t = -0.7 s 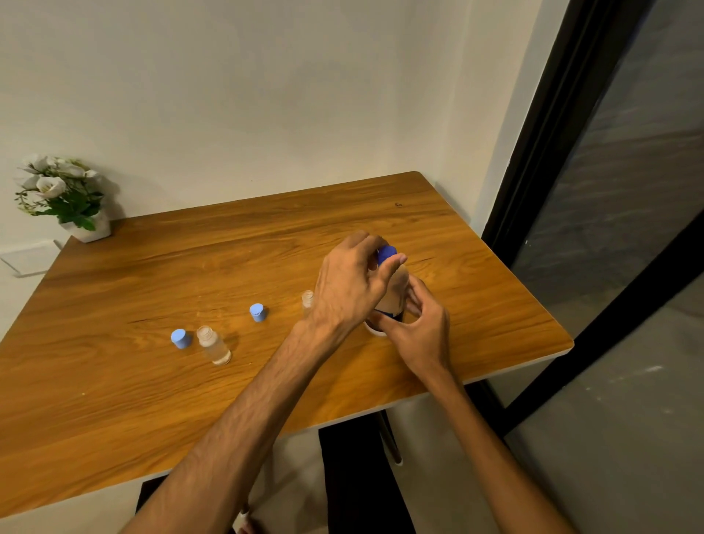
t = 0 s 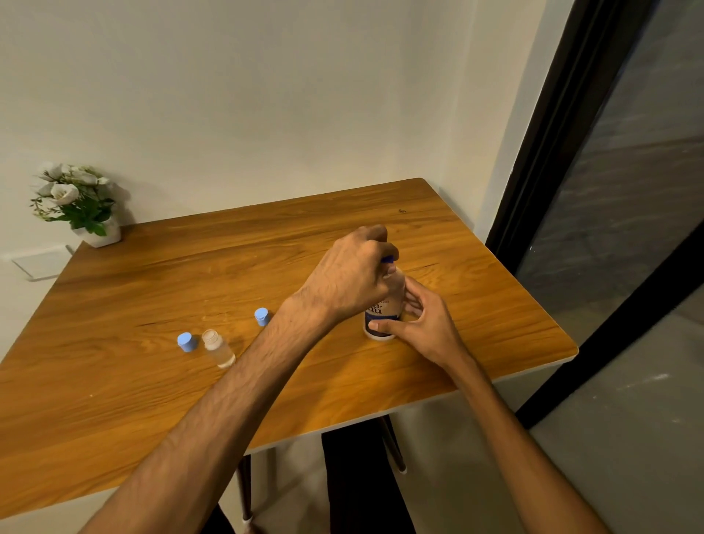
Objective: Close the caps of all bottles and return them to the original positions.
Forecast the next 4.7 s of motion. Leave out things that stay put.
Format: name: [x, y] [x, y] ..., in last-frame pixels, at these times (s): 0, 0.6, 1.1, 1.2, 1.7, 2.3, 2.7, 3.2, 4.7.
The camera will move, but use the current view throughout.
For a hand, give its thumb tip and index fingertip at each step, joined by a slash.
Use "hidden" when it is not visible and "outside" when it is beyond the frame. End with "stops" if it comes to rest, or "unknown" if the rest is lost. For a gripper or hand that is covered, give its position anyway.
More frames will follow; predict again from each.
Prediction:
small clear bottle: [312, 311] [312, 311] [312, 311] [312, 311] [312, 311] [313, 326] [317, 336] hidden [310, 336]
small light blue cap: [262, 316] [262, 316] [262, 316] [262, 316] [275, 310] [291, 302] [306, 320] stops
left hand: [395, 261]/[395, 249] [388, 280]/[400, 257] [390, 271]/[396, 246] [368, 261]/[373, 243] [281, 313]/[277, 297] [305, 305]/[300, 295] [315, 328]/[318, 327] [320, 329]/[322, 313] [184, 337]/[179, 326]
right hand: [371, 327]/[386, 277] [372, 309]/[375, 273] [383, 298]/[408, 255] [403, 284]/[417, 261] [305, 337]/[322, 295] [301, 332]/[311, 307] [304, 340]/[304, 329] [311, 348]/[307, 335] [203, 361]/[213, 335]

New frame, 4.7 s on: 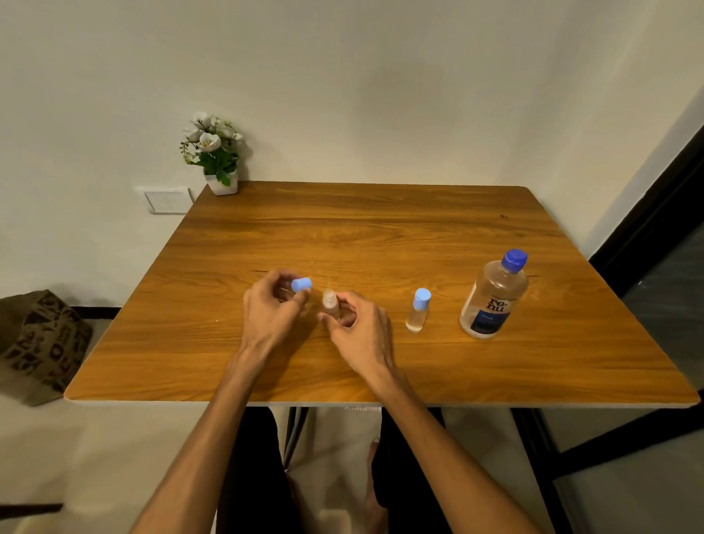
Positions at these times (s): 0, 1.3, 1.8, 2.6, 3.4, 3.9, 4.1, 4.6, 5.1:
large clear solution bottle with blue label: [494, 299] [494, 299] [494, 299] [494, 299] [471, 269] [352, 205] [311, 187] [261, 163] [262, 161]
dark blue bottle cap: [514, 261] [514, 261] [514, 261] [514, 261] [489, 229] [355, 164] [309, 153] [254, 131] [255, 128]
small light blue cap: [301, 285] [333, 293] [333, 296] hidden [333, 296] stops
left hand: [307, 289]/[303, 279] [341, 302]/[344, 301] [345, 303]/[342, 285] [394, 300]/[393, 280] [443, 266]/[429, 235] [354, 202]/[338, 184] [312, 186]/[297, 171] [259, 162]/[251, 158] [262, 174]/[253, 172]
right hand: [319, 315]/[329, 294] [336, 314]/[336, 309] [335, 321]/[333, 311] [404, 317]/[404, 304] [448, 276]/[476, 248] [344, 216]/[354, 185] [307, 199]/[316, 173] [261, 172]/[268, 153] [279, 186]/[291, 170]

